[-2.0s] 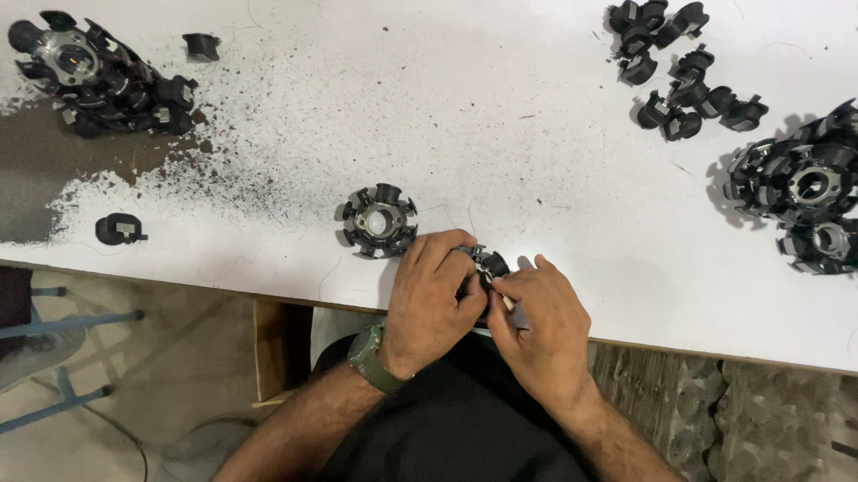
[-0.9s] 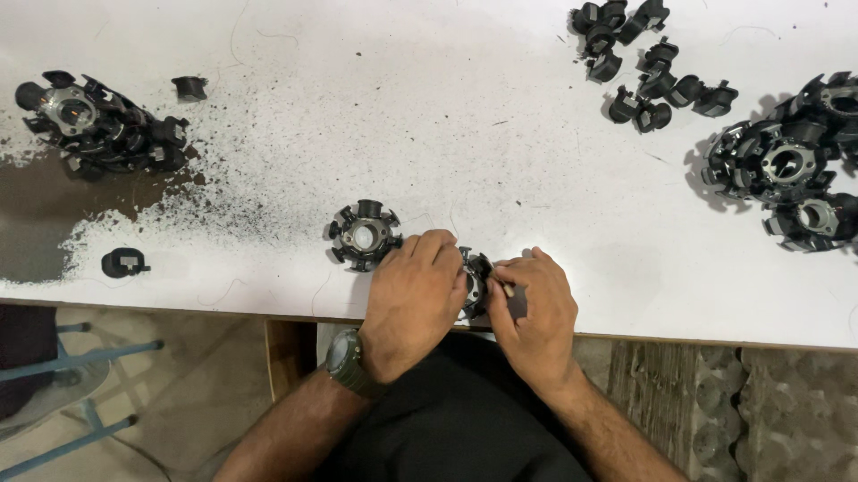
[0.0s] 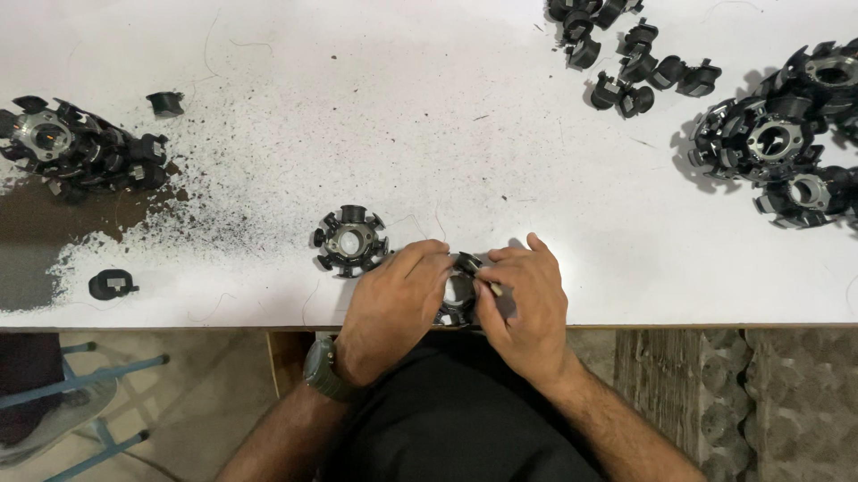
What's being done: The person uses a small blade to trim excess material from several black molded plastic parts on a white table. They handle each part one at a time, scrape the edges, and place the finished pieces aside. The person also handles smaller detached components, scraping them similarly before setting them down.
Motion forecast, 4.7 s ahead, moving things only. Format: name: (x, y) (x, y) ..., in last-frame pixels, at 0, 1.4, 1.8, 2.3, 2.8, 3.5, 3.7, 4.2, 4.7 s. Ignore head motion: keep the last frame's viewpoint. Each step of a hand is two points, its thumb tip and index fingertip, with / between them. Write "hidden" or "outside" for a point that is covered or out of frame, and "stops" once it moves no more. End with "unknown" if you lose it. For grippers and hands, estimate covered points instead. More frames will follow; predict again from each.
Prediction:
small blade with cream handle: (491, 285) (502, 288) (633, 207) (467, 266) (464, 284) (458, 293) stops
black spoked stator core: (450, 288) (470, 288) (607, 210) (630, 203) stops
black spoked stator core: (350, 241) (350, 241) (403, 251) (421, 273) (417, 281) stops
left hand: (445, 275)/(449, 256) (441, 284)/(426, 265) (438, 277)/(390, 205) (422, 273)/(415, 268) (427, 278)/(424, 259) (423, 283)/(420, 268) (423, 285)/(419, 272) (430, 278)/(423, 270) (428, 281)/(424, 272)
right hand: (479, 283)/(484, 274) (492, 287)/(497, 276) (625, 207)/(641, 198) (456, 265)/(461, 254) (452, 279)/(461, 267) (448, 292)/(454, 278) (447, 291)/(450, 279) (452, 290)/(459, 279) (449, 295)/(452, 282)

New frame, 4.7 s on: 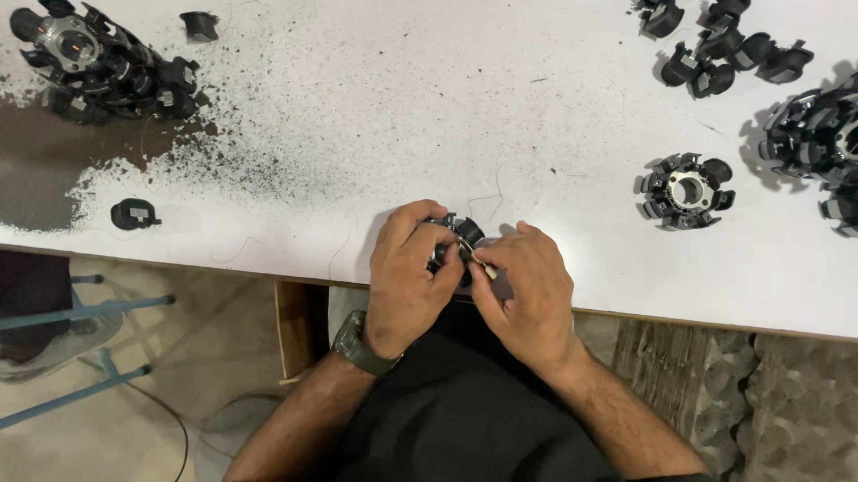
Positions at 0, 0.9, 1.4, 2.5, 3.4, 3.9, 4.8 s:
small blade with cream handle: (484, 265) (484, 262) (498, 252) (493, 256) (486, 269) (501, 255) (733, 201)
black spoked stator core: (450, 249) (455, 248) (449, 249) (450, 254) (458, 255) (465, 250) (688, 189)
left hand: (453, 250)/(450, 240) (457, 250)/(455, 238) (441, 252)/(430, 230) (442, 240)/(446, 219) (435, 252)/(433, 245) (412, 238)/(388, 203) (375, 242)/(359, 211)
right hand: (473, 267)/(480, 254) (474, 262)/(475, 251) (487, 249)/(494, 241) (479, 253)/(484, 239) (469, 258)/(472, 246) (496, 265)/(480, 258) (629, 216)/(685, 203)

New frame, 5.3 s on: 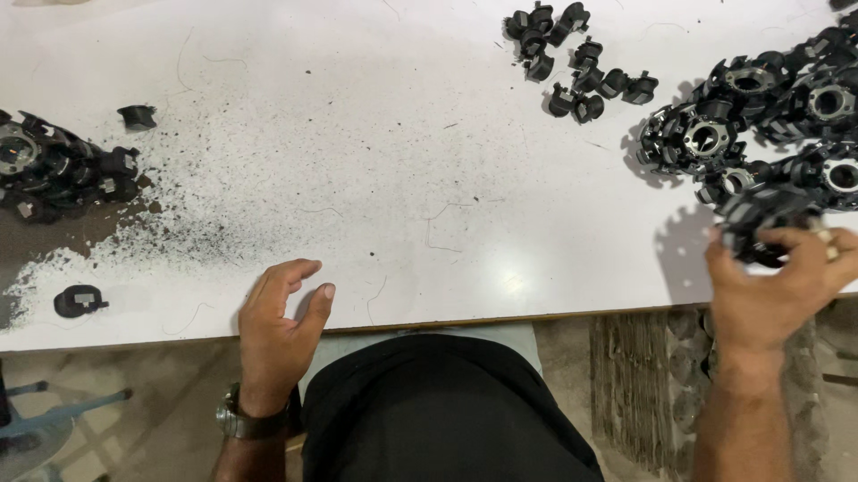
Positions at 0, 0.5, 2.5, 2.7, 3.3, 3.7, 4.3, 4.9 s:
small blade with cream handle: (824, 241) hidden hidden (572, 201) (552, 203) (549, 205) (432, 259) (498, 254)
black spoked stator core: (761, 230) (825, 166) hidden hidden hidden hidden hidden hidden
black spoked stator core: (771, 222) (833, 154) hidden hidden hidden hidden hidden hidden
black spoked stator core: (13, 149) (13, 149) (13, 149) (13, 149) (13, 149) (13, 149) (100, 191) (247, 233)
black spoked stator core: (40, 163) (40, 163) (40, 163) (40, 163) (40, 163) (40, 163) (124, 204) (263, 241)
black spoked stator core: (64, 175) (64, 175) (64, 175) (64, 175) (64, 175) (64, 175) (146, 218) (274, 252)
small black plastic bobbin: (79, 301) (79, 301) (79, 301) (79, 301) (98, 295) (152, 246) (224, 180) (224, 180)
small black plastic bobbin: (115, 189) (115, 189) (115, 189) (115, 189) (115, 189) (174, 135) (191, 120) (191, 120)
small black plastic bobbin: (119, 162) (119, 162) (119, 162) (119, 162) (119, 162) (124, 139) stops
left hand: (327, 288)/(315, 266) (329, 291)/(316, 269) (299, 296)/(280, 274) (313, 243)/(278, 207) (172, 247)/(98, 228) (267, 152)/(180, 106) (156, 156)/(84, 130) (316, 261)/(240, 166)
right hand: (722, 249)/(753, 247) (763, 170)/(817, 160) unknown

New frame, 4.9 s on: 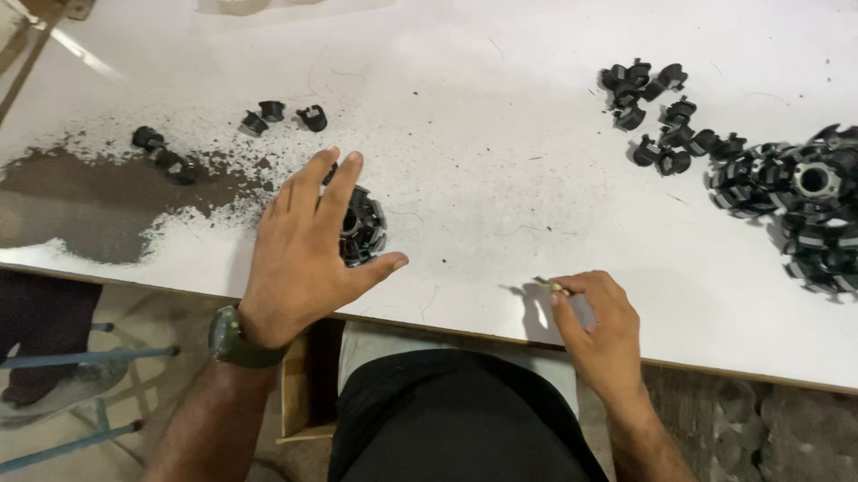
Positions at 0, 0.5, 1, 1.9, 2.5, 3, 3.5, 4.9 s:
small blade with cream handle: (552, 287) (536, 285) (551, 285) (496, 311) (499, 312) (501, 313) (501, 311) (498, 300)
black spoked stator core: (338, 218) (459, 293) (460, 297) (466, 297) (466, 299) (469, 299) (470, 297) (460, 299)
left hand: (384, 256)/(342, 161) (471, 333)/(491, 238) (471, 305)/(467, 282) (472, 307)/(469, 295) (470, 301)/(463, 299) (474, 302)/(464, 297) (469, 298)/(460, 295) (450, 303)/(456, 288)
right hand: (553, 297)/(553, 287) (540, 302)/(550, 289) (547, 297)/(557, 282) (490, 314)/(493, 300) (492, 320)/(496, 303) (495, 319)/(498, 303) (496, 315)/(496, 304) (487, 303)/(491, 290)

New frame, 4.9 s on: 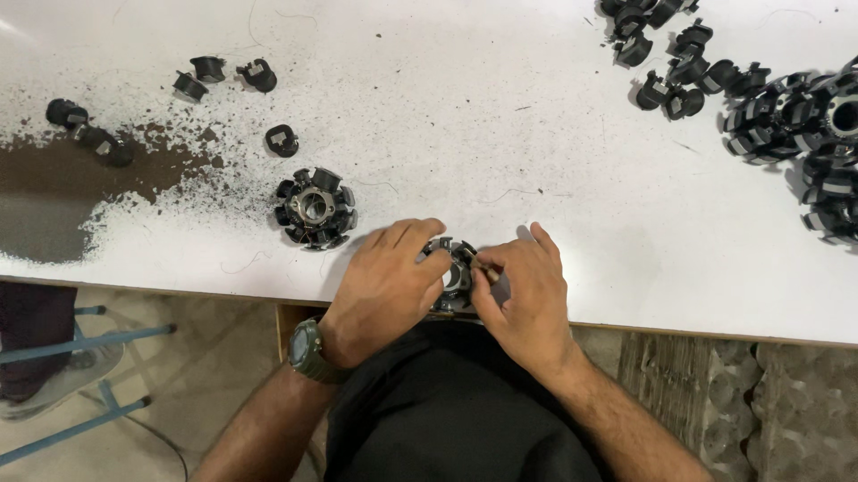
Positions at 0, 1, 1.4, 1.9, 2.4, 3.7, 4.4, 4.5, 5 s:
small blade with cream handle: (488, 270) (488, 292) (483, 294) (486, 296) (567, 257) (496, 288) (505, 281) (504, 283) (499, 286)
black spoked stator core: (446, 274) (460, 281) (460, 283) (463, 283) (551, 255) (637, 184) stops
black spoked stator core: (314, 206) (314, 206) (314, 206) (314, 206) (314, 206) (458, 270) stops
left hand: (437, 277)/(442, 261) (441, 281)/(441, 266) (444, 288)/(445, 271) (443, 285)/(444, 272) (363, 232)/(263, 157) (457, 273)/(454, 262) stops
right hand: (477, 273)/(480, 261) (475, 292)/(480, 282) (473, 294)/(475, 283) (471, 295)/(474, 286) (558, 257)/(568, 247) (485, 286)/(489, 270) (492, 281)/(500, 267) (493, 283)/(502, 269) (487, 287)/(491, 273)

